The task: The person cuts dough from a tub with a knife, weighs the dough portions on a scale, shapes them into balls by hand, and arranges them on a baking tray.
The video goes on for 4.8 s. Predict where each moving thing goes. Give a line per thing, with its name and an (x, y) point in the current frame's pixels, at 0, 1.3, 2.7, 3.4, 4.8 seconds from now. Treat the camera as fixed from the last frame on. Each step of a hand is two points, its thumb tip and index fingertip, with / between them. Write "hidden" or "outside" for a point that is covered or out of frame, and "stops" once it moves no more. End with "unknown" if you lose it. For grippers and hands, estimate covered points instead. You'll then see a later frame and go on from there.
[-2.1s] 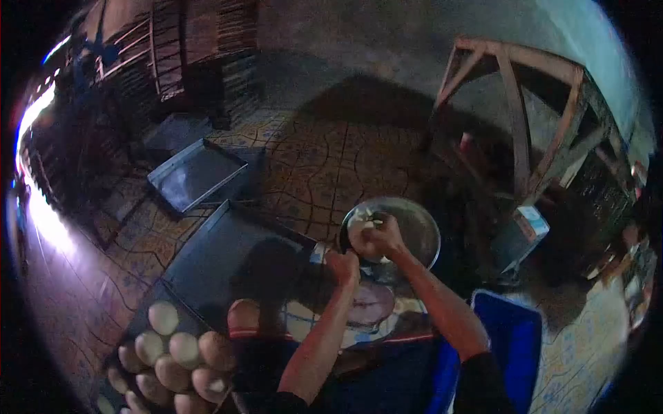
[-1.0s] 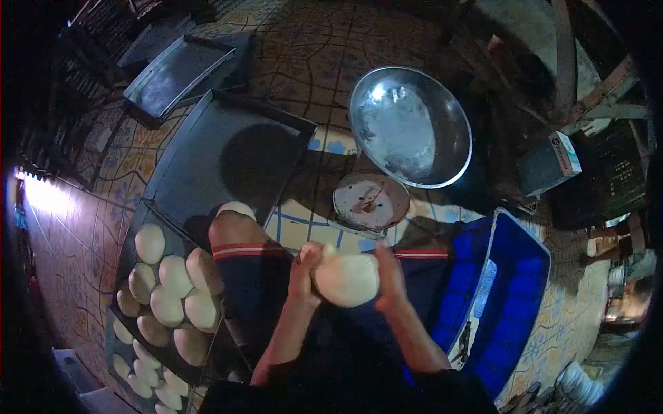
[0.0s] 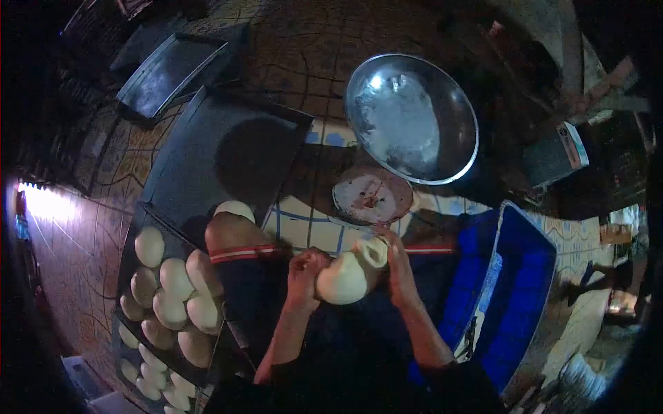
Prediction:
round dough ball: (348, 275) (367, 303) (191, 210) stops
long knife with dark handle: (469, 337) hidden hidden (463, 308) (451, 324)
left hand: (315, 258)/(323, 265) (320, 331)/(346, 249) (233, 300)/(243, 259) (474, 302)/(462, 313) (548, 326)/(553, 309)
right hand: (372, 252)/(368, 248) (345, 286)/(336, 263) (208, 259)/(226, 203) (478, 331)/(481, 330) (467, 348)/(475, 333)

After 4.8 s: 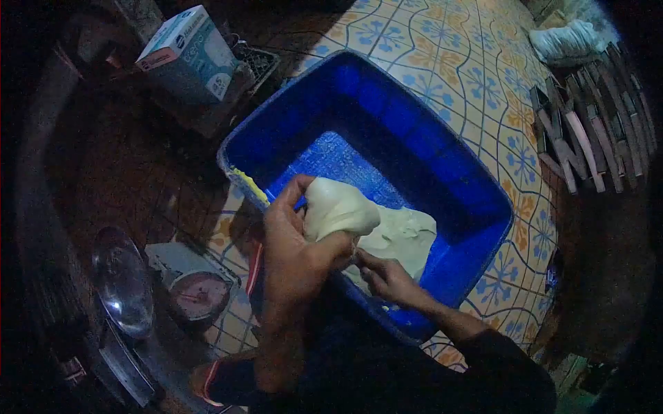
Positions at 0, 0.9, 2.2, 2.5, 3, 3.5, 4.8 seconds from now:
dough portion: (339, 210) (82, 281) (132, 298) stops
long knife with dark handle: (354, 254) (306, 247) (354, 209) (393, 276) (324, 218) (337, 195) (383, 168)
small dough piece: hidden hidden hidden (379, 231) (141, 251) (127, 272) (127, 272)
left hand: (337, 242)/(328, 191) (55, 295)/(51, 281) (385, 263)/(383, 251) (367, 243)/(371, 228) (142, 314)/(118, 276) (141, 327)/(132, 326) (381, 246)/(379, 233)
right hand: (372, 278)/(362, 254) (323, 261)/(314, 237) (378, 226)/(373, 210) (397, 284)/(391, 270) (353, 244)/(344, 224) (360, 225)/(355, 203) (396, 200)/(397, 175)

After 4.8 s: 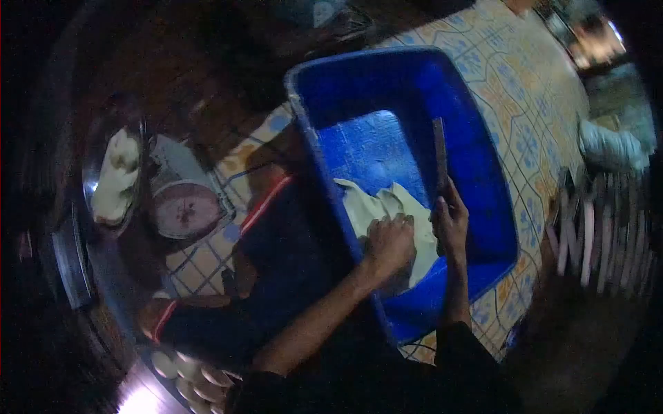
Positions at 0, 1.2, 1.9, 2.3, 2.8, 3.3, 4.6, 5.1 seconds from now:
dough portion: (114, 184) (114, 184) (114, 184) (114, 184) (114, 184) (114, 184) (194, 282) (219, 275)
long knife with dark handle: (441, 166) (416, 275) (402, 202) (410, 189) (411, 197) (277, 330) hidden hidden
left hand: (409, 235)/(410, 223) (422, 242)/(424, 234) (80, 210)/(77, 208) (111, 284)/(113, 277) (140, 257)/(146, 251) (106, 237)/(106, 223) (159, 308)/(161, 287) (176, 296)/(184, 285)
right hand: (441, 199)/(448, 178) (420, 290)/(416, 272) (415, 234)/(414, 213) (412, 225)/(417, 204) (414, 224)/(420, 202) (189, 215)/(166, 202) (157, 291)/(164, 263) (169, 286)/(176, 252)

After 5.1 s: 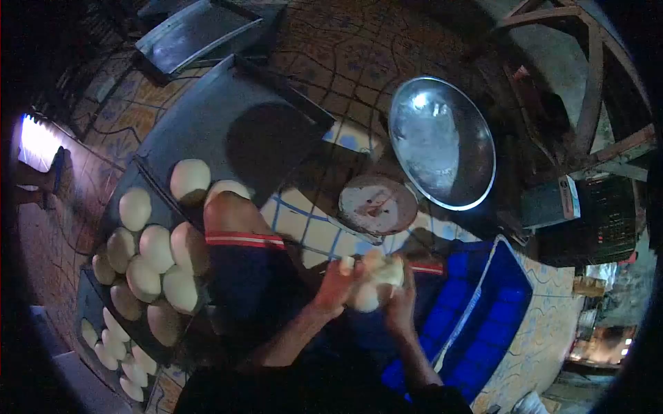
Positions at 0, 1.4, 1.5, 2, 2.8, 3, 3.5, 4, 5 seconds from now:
dough portion: (373, 282) (348, 296) (351, 295) (378, 232) (158, 154) (158, 154) hidden hidden hidden
long knife with dark handle: hidden hidden hidden hidden hidden hidden (445, 332) (506, 352) (501, 345)
left hand: (350, 262)/(354, 259) (346, 259)/(342, 237) (340, 276)/(339, 229) (351, 261)/(349, 251) (251, 254)/(236, 224) (370, 340)/(383, 300) (451, 320)/(435, 322) (439, 401)/(442, 396) (447, 381)/(451, 380)
right hand: (397, 270)/(410, 252) (364, 272)/(362, 268) (368, 269)/(369, 274) (394, 249)/(406, 210) (198, 208)/(205, 157) (423, 261)/(434, 229) (438, 357)/(446, 354) (493, 367)/(499, 363) (488, 370)/(494, 365)

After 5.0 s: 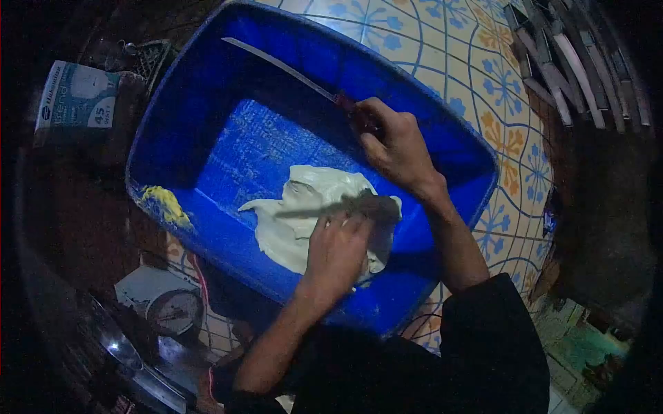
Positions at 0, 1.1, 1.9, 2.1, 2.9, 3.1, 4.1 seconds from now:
long knife with dark handle: (311, 85) (438, 63) (416, 50) (415, 49) (411, 47) (406, 50) (356, 146)
left hand: (358, 242)/(367, 223) (364, 198)/(362, 190) (364, 189)/(371, 176) (367, 186)/(367, 180) (325, 156)/(321, 154) (326, 158)/(324, 142) (335, 193)/(329, 179)
right hand: (365, 134)/(359, 109) (435, 86)/(436, 76) (425, 93)/(424, 77) (426, 92)/(425, 75) (426, 95)/(425, 77) (422, 97)/(421, 77) (369, 162)/(374, 155)

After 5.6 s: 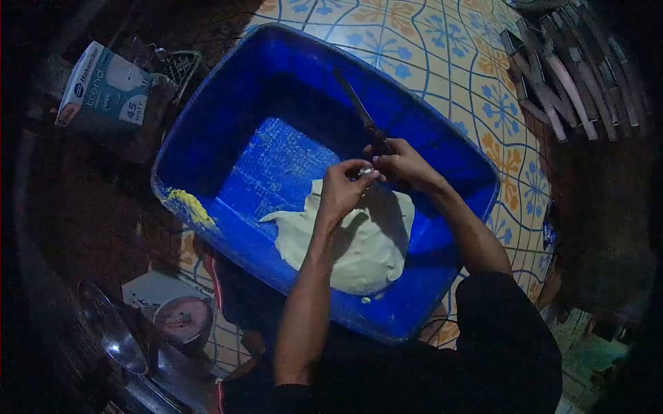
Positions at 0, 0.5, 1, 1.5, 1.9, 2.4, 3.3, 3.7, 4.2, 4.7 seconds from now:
long knife with dark handle: (362, 112) (329, 136) (367, 131) (357, 167) (366, 161) (371, 93) (359, 98) (357, 102) (344, 258) (273, 303)
large dough mass: (344, 238) (344, 238) (344, 238) (344, 238) (344, 238) (339, 232) (315, 226) (320, 231) (289, 283) (200, 400)
tiny dough scrap: (366, 172) (356, 175) (310, 134) (286, 111) (283, 100) (283, 100) (283, 100) (283, 100) hidden hidden
dough chunk: hidden hidden hidden hidden hidden hidden hidden hidden (256, 236) (142, 350)
left hand: (370, 170)/(367, 169) (353, 165)/(351, 163) (303, 136)/(296, 125) (298, 138)/(269, 126) (280, 148)/(271, 142) (406, 208)/(405, 199) (277, 227)/(264, 198) (330, 207)/(315, 176) (275, 257)/(257, 225) (165, 385)/(121, 314)
right hand: (372, 159)/(367, 159) (361, 174)/(356, 170) (387, 158)/(384, 144) (383, 196)/(391, 181) (392, 185)/(399, 168) (402, 131)/(406, 128) (400, 138)/(399, 130) (381, 140)/(380, 128) (374, 283)/(378, 279) (279, 321)/(282, 322)

